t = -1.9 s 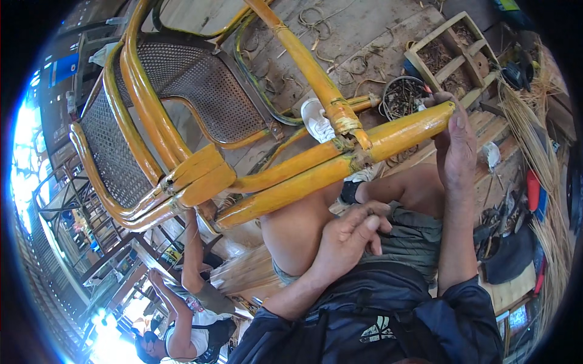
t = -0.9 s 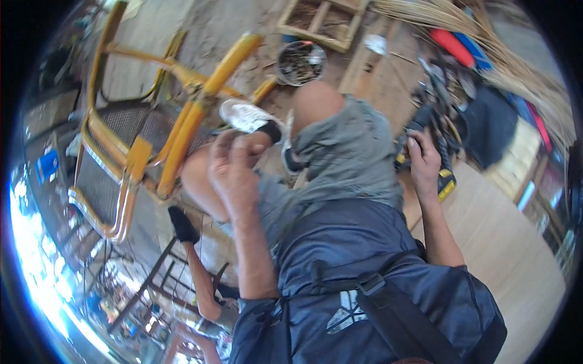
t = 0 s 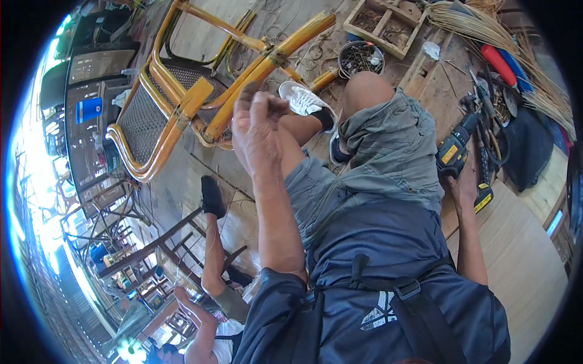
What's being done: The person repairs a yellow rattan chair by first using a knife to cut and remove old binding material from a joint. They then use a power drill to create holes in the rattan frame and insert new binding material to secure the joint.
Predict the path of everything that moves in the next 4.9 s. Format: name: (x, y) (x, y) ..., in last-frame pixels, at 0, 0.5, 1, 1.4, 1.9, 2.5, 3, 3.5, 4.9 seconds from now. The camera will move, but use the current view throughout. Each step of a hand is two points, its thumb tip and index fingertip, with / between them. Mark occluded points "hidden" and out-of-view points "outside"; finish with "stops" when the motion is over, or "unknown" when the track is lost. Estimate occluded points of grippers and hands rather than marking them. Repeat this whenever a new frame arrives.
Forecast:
yellow rattan chair: (189, 82) (189, 82) (196, 84) (199, 81) (204, 76) (211, 73) (200, 77) stops
black and yellow cordless drill: (454, 150) (455, 152) (454, 153) (454, 152) (454, 152) (459, 175) (438, 152) (478, 152) (346, 84)
left hand: (259, 96)/(261, 90) (266, 60)/(255, 55) (271, 55)/(266, 51) (273, 57)/(269, 52) (274, 59)/(274, 51) (274, 60)/(273, 53) (258, 55)/(258, 51) (340, 101)/(341, 90) (287, 75)/(354, 72)
right hand: (452, 177)/(471, 152) (454, 177)/(472, 152) (453, 178)/(471, 152) (452, 178)/(470, 152) (449, 177)/(468, 153) (451, 199)/(478, 177) (443, 177)/(457, 144) (478, 178)/(495, 145) (375, 140)/(369, 110)

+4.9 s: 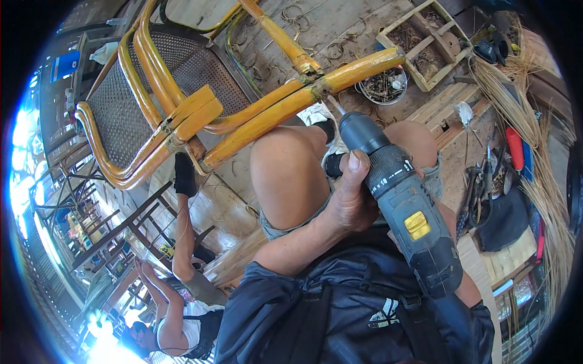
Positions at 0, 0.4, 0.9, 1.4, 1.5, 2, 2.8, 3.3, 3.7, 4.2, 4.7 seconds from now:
black and yellow cordless drill: (408, 211) (402, 193) (398, 185) (396, 181) (399, 182) (402, 186) (397, 194) (401, 196) (455, 246) (442, 221) (439, 207)
left hand: (346, 156)/(406, 154) (342, 147)/(397, 144) (358, 164)/(407, 153) (356, 166)/(405, 157) (353, 165)/(405, 159) (321, 162)/(387, 158) (306, 165)/(378, 161) (300, 155)/(378, 153) (396, 207)/(411, 195) (351, 172)/(355, 171) (354, 173)/(357, 174)
right hand: (396, 232)/(401, 198) (389, 225)/(402, 202) (396, 240)/(404, 224) (396, 240)/(404, 212) (396, 239)/(402, 211) (391, 238)/(393, 208) (380, 258)/(392, 199) (382, 233)/(391, 192) (432, 251)/(451, 219) (434, 219)/(453, 204) (429, 211)/(448, 196)

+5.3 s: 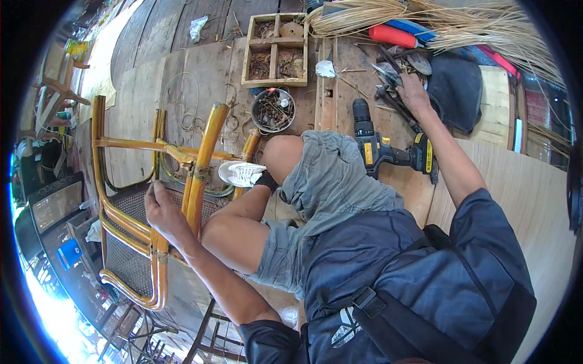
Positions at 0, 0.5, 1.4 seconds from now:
dark-handled metal pliers: (394, 77) (264, 170) (218, 163)
left hand: (159, 183)/(160, 182) (185, 142)/(180, 158) (194, 139)/(197, 149)
right hand: (399, 89)/(402, 77) (282, 176)/(275, 159) (233, 164)/(213, 153)

